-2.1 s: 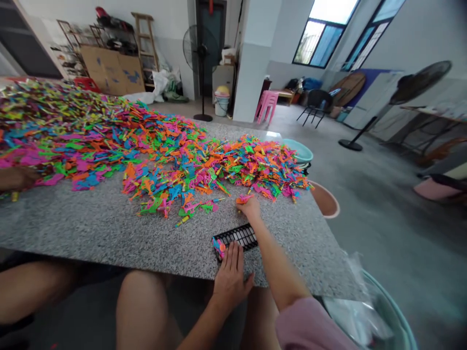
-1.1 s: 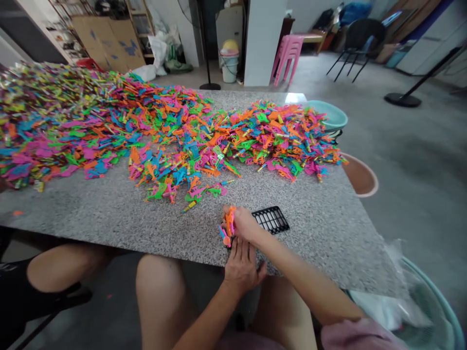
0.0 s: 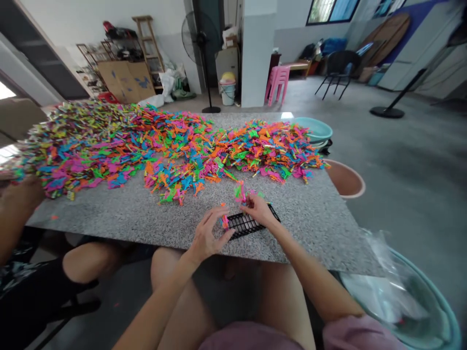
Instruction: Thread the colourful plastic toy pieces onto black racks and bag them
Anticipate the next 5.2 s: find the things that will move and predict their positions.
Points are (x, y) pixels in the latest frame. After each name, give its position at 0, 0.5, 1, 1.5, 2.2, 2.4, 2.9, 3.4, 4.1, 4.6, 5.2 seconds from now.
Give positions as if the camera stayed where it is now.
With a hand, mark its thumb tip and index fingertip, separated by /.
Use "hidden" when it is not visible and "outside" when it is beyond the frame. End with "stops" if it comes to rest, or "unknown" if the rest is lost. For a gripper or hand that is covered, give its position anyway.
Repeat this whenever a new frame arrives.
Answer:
black plastic rack: (250, 223) (251, 219) (252, 218) (251, 218) (253, 217) (251, 217) (242, 217) (247, 215) stops
pink and green toy pieces: (242, 193) (239, 223) (230, 224) hidden hidden hidden hidden hidden hidden hidden hidden
green toy pieces: hidden (255, 197) (255, 197) (253, 183) (231, 206) (225, 211) hidden hidden hidden hidden hidden
blue and orange toy pieces: hidden hidden hidden hidden hidden hidden (186, 179) (224, 197) (242, 195) (237, 219) (228, 218)
left hand: (231, 225)/(230, 210) (230, 230)/(232, 227) (230, 227)/(235, 216) (227, 227)/(234, 219) (226, 228)/(234, 220) (226, 228)/(233, 218) (227, 229)/(232, 219) (226, 229)/(231, 218) (226, 226)/(232, 215) stops
right hand: (239, 206)/(243, 205) (232, 233)/(234, 232) (239, 226)/(235, 219) (245, 201)/(248, 200) (223, 216)/(222, 205) (222, 216)/(220, 211) (200, 190)/(195, 193) unknown

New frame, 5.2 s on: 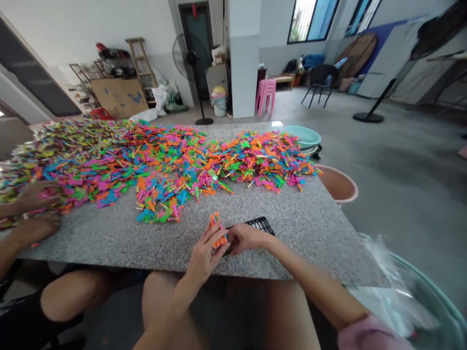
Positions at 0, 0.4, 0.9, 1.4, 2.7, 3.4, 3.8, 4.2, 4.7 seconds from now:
green and orange toy pieces: hidden (226, 188) (249, 200) (235, 215) (217, 239) hidden hidden hidden hidden
pink and orange toy pieces: hidden hidden hidden hidden (260, 200) (263, 204) (232, 235) (223, 240) hidden
left hand: (225, 244)/(227, 232) (221, 245)/(225, 233) (218, 251)/(222, 237) (218, 250)/(222, 237) (216, 249)/(218, 239) (218, 248)/(220, 238) (219, 248)/(220, 238) (221, 246)/(223, 230) (220, 246)/(223, 235)
right hand: (230, 249)/(228, 244) (232, 196)/(230, 196) (247, 202)/(253, 191) (228, 227)/(230, 226) (262, 199)/(259, 195) (254, 218)/(252, 217) (228, 252)/(228, 252) (226, 253)/(220, 249) (252, 193)/(249, 196)

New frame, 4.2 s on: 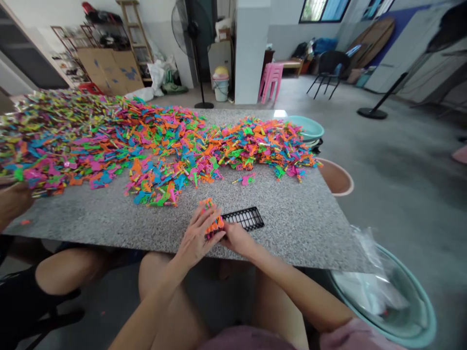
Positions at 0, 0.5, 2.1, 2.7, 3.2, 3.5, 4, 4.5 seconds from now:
pink and green toy pieces: (247, 180) (247, 185) (217, 216) (218, 213) hidden hidden hidden hidden
green and blue toy pieces: (279, 172) (279, 172) (279, 172) (263, 181) (241, 217) (222, 220) stops
blue and pink toy pieces: hidden hidden hidden hidden hidden hidden (298, 167) (273, 193)
right hand: (223, 237)/(217, 233) (251, 181)/(247, 184) (218, 217)/(213, 211) (271, 186)/(263, 182) (231, 232)/(228, 224) (225, 236)/(222, 215) (296, 178)/(299, 167) (281, 192)/(273, 185)

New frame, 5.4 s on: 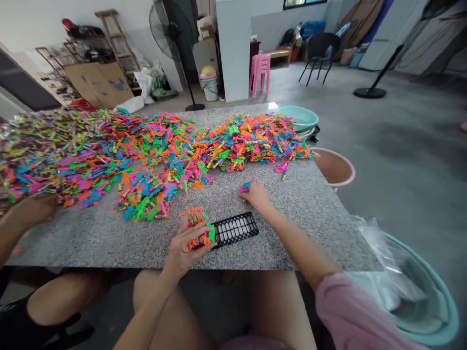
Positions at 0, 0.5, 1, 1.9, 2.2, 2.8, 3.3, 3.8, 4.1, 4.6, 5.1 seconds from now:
black plastic rack: (226, 231) (226, 230) (225, 234) (224, 233) (225, 230) (217, 237) (205, 239) stops
blue and pink toy pieces: (245, 188) (219, 215) (212, 219) (210, 221) (210, 221) hidden hidden hidden hidden hidden hidden
pink toy pieces: (282, 168) (282, 168) (282, 168) (242, 223) (222, 237) (206, 242) hidden hidden hidden hidden hidden
pink and blue toy pieces: hidden hidden hidden hidden hidden hidden (190, 201) (215, 204) (220, 207) (195, 229) (196, 229)
left hand: (213, 242)/(212, 229) (211, 242)/(212, 229) (211, 244)/(215, 225) (214, 242)/(219, 222) (214, 242)/(219, 217) (209, 252)/(211, 239) (198, 257)/(199, 243) (198, 256)/(199, 241) (198, 255)/(199, 242) (198, 254)/(198, 244) (197, 255)/(200, 248)
right hand: (243, 194)/(251, 186) (213, 226)/(213, 221) (223, 218)/(217, 207) (234, 237)/(233, 238) (222, 244)/(222, 243) (214, 250)/(211, 249) (201, 207)/(203, 202) (224, 198)/(221, 200) (223, 221)/(225, 219) (203, 231)/(199, 227) (203, 231)/(195, 228)

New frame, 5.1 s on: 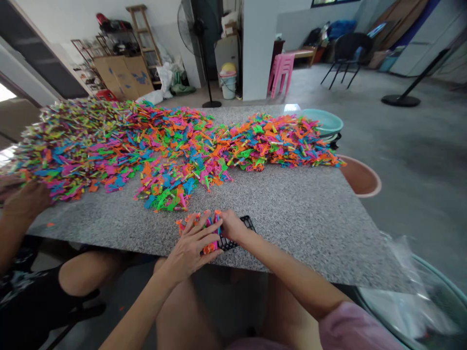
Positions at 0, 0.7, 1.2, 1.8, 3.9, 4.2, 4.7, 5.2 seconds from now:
black plastic rack: (226, 236) (222, 232) (219, 233) (217, 233) stops
pink and blue toy pieces: (218, 225) (211, 225) (208, 228) (206, 229) hidden hidden hidden hidden
orange and green toy pieces: hidden hidden hidden hidden hidden (224, 218) (205, 223) (203, 227)
left hand: (219, 250)/(221, 243) (217, 246)/(218, 242) (208, 247)/(213, 239) (208, 249)/(212, 242) (207, 251)/(209, 239) (205, 250)/(209, 239) (205, 248)/(210, 239) (210, 253)/(213, 238)
right hand: (220, 227)/(212, 223) (216, 229)/(206, 226) (207, 229)/(203, 230) (206, 190)/(201, 187) unknown

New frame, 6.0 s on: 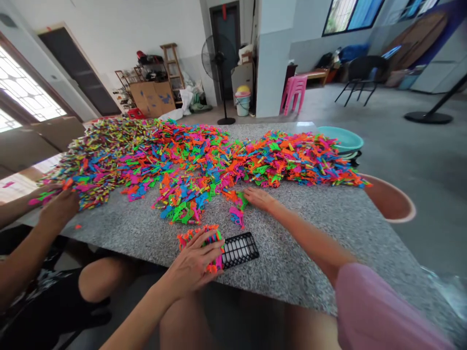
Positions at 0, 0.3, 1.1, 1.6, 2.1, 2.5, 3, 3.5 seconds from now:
green and pink toy pieces: (240, 198) (251, 230) (223, 253) (223, 253) (223, 253) hidden hidden hidden
pink and blue toy pieces: (236, 216) (236, 216) (237, 216) (240, 224) (226, 238) stops
orange toy pieces: (229, 196) (229, 196) (229, 196) (229, 196) (229, 196) (229, 196) (246, 205) (247, 240)
right hand: (249, 199)/(245, 200) (246, 241)/(244, 240) (242, 225)/(235, 222) (237, 234)/(237, 229) (225, 243)/(221, 239) (226, 237)/(219, 233) (256, 208)/(251, 207) (240, 254)/(239, 249)

